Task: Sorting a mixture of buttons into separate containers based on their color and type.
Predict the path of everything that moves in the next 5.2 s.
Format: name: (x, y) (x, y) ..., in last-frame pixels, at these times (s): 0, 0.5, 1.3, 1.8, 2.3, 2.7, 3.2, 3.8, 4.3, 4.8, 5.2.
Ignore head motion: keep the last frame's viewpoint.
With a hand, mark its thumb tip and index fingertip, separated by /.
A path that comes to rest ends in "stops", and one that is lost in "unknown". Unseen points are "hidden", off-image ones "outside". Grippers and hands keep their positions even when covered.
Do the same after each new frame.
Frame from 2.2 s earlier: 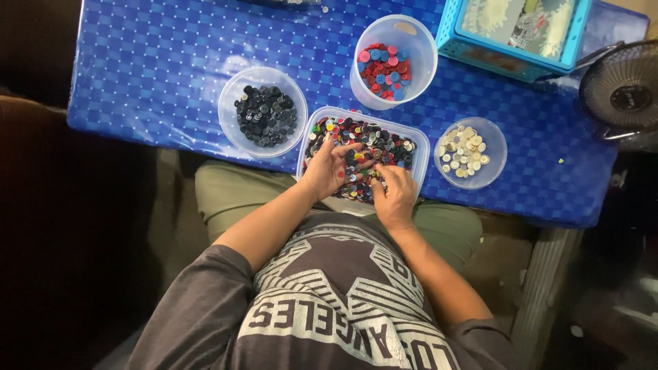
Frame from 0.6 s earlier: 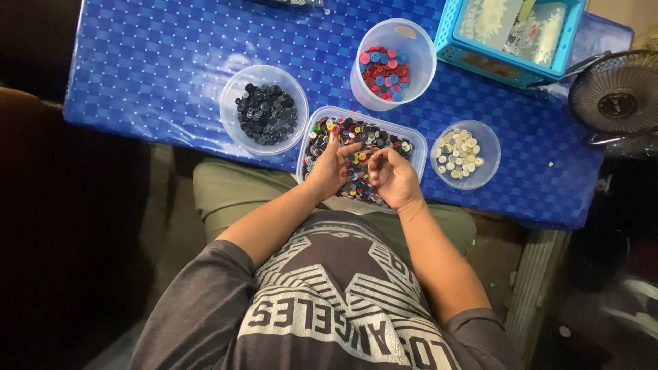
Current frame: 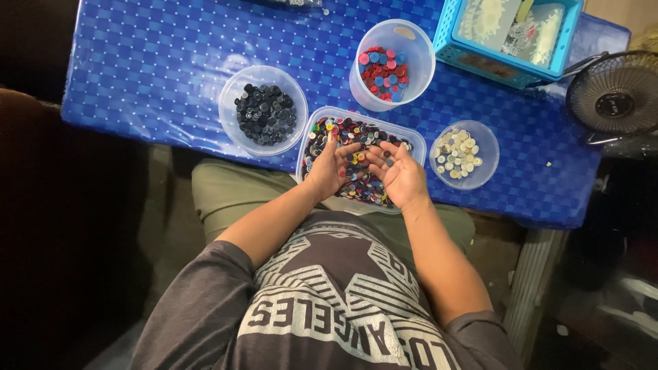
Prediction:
left hand: (328, 135)/(358, 145) (328, 136)/(355, 150) (343, 146)/(350, 151) (329, 136)/(359, 145) (324, 136)/(357, 144) (334, 139)/(359, 144) (327, 139)/(354, 146) (336, 136)/(358, 143) (348, 143)/(340, 134) (344, 184)/(345, 180) (350, 170)/(346, 170)
right hand: (402, 145)/(382, 145) (357, 133)/(351, 119) (307, 130)/(294, 108) (370, 152)/(358, 144) (343, 172)/(345, 166) (349, 165)/(350, 166) (362, 157)/(361, 161) (394, 149)/(389, 139) (391, 163)/(397, 148) (380, 177)/(383, 165) (373, 178)/(378, 166)

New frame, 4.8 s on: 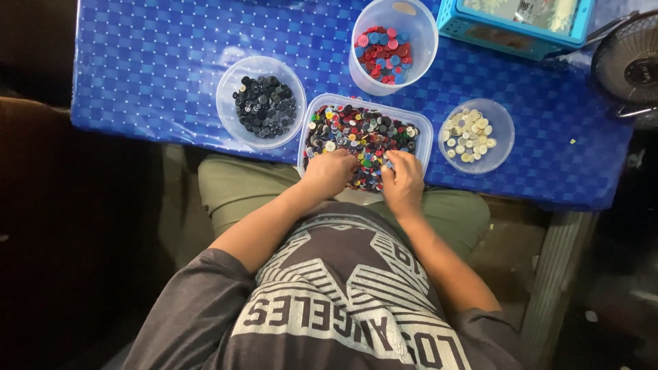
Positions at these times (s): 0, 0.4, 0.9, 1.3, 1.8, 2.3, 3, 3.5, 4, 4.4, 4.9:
pink button: hidden (353, 160) (353, 159) (354, 156) (382, 106) hidden hidden hidden hidden hidden hidden
left hand: (348, 174)/(350, 170) (354, 160)/(350, 160) (352, 152)/(347, 154) (352, 149)/(350, 151) (382, 94)/(382, 108) (331, 77)/(362, 91) (350, 131)/(339, 123) (362, 165)/(351, 151) (322, 128)/(352, 136) (318, 129)/(357, 137) (321, 130)/(361, 139)
right hand: (385, 166)/(387, 153) (377, 167)/(382, 154) (377, 168)/(382, 157) (377, 170)/(382, 157) (380, 168)/(383, 157) (380, 169)/(382, 157) (380, 165)/(390, 148) (377, 169)/(387, 149) (380, 170)/(387, 152) (371, 164)/(372, 156) (361, 159)/(361, 149)

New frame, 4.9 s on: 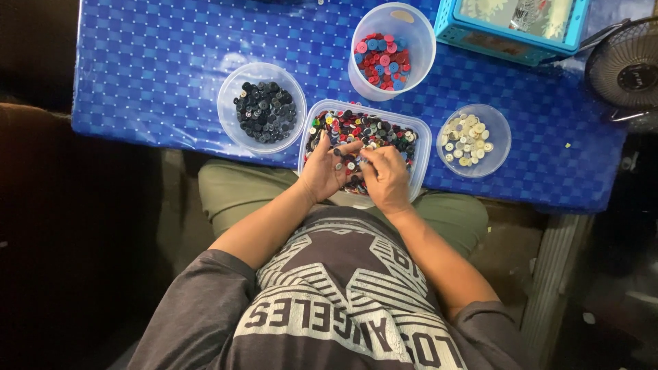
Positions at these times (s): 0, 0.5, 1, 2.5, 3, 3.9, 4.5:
right hand: (361, 161)/(362, 153) (339, 161)/(347, 158) (375, 144)/(367, 145) (347, 166)/(351, 159) (342, 161)/(350, 160) (365, 154)/(361, 149) (347, 133)/(344, 139)

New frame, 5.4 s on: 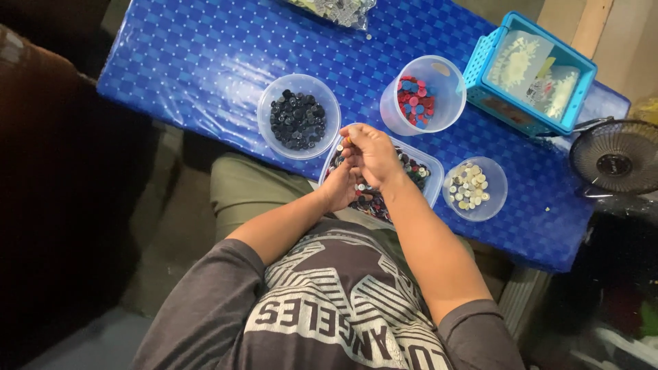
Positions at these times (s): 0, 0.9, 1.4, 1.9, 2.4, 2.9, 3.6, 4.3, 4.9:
red button: (347, 141) (435, 113) hidden hidden hidden hidden hidden hidden hidden
left hand: (351, 151)/(378, 170) (347, 151)/(374, 169) (348, 152)/(375, 169) (347, 153)/(375, 167) (351, 150)/(379, 168) (346, 148)/(375, 166) (332, 144)/(363, 159) (342, 148)/(372, 162) (368, 178)/(374, 166)
right hand: (349, 131)/(343, 132) (443, 111)/(443, 111) (391, 113)/(394, 115) (416, 150)/(413, 156) (377, 178)/(380, 173) (375, 175)/(374, 175) (363, 172)/(364, 172) (375, 175)/(374, 171) (398, 162)/(396, 169)

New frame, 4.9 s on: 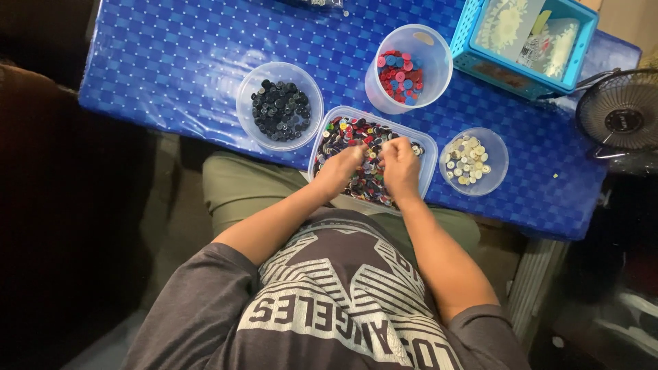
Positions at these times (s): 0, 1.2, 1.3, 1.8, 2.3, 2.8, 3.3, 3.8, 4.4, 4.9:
left hand: (358, 165)/(365, 151) (352, 163)/(345, 145) (357, 159)/(355, 143) (373, 153)/(372, 151) (364, 148)/(364, 151) (361, 140)/(368, 151) (340, 126)/(377, 146) (334, 139)/(343, 121) (338, 148)/(340, 141) (360, 183)/(355, 176)
right hand: (386, 145)/(385, 153) (394, 174)/(398, 165) (393, 173)/(397, 165) (392, 175)/(397, 167) (391, 176)/(395, 169) (392, 178)/(395, 170) (392, 178)/(395, 172) (392, 179)/(395, 172) (392, 178)/(395, 170) (407, 183)/(414, 170)

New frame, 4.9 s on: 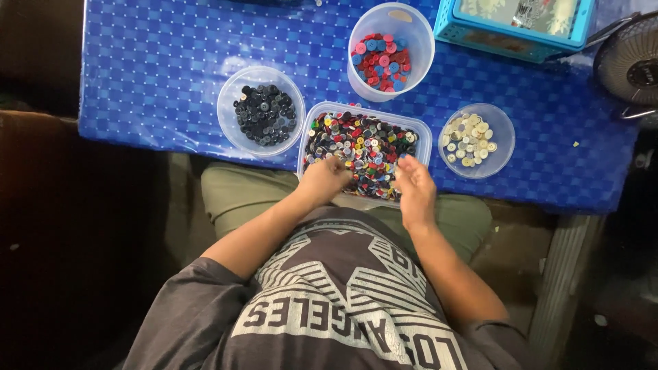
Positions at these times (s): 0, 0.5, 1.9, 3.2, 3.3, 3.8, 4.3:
left hand: (349, 179)/(345, 171) (346, 155)/(347, 153) (343, 174)/(344, 162) (284, 121)/(286, 124) (284, 123)/(286, 126) (328, 152)/(330, 139) (349, 169)/(350, 166)
right hand: (397, 174)/(404, 159) (394, 159)/(391, 157) (402, 156)/(403, 151) (383, 164)/(383, 155) (377, 164)/(379, 158) (381, 169)/(381, 168) (373, 177)/(371, 174)

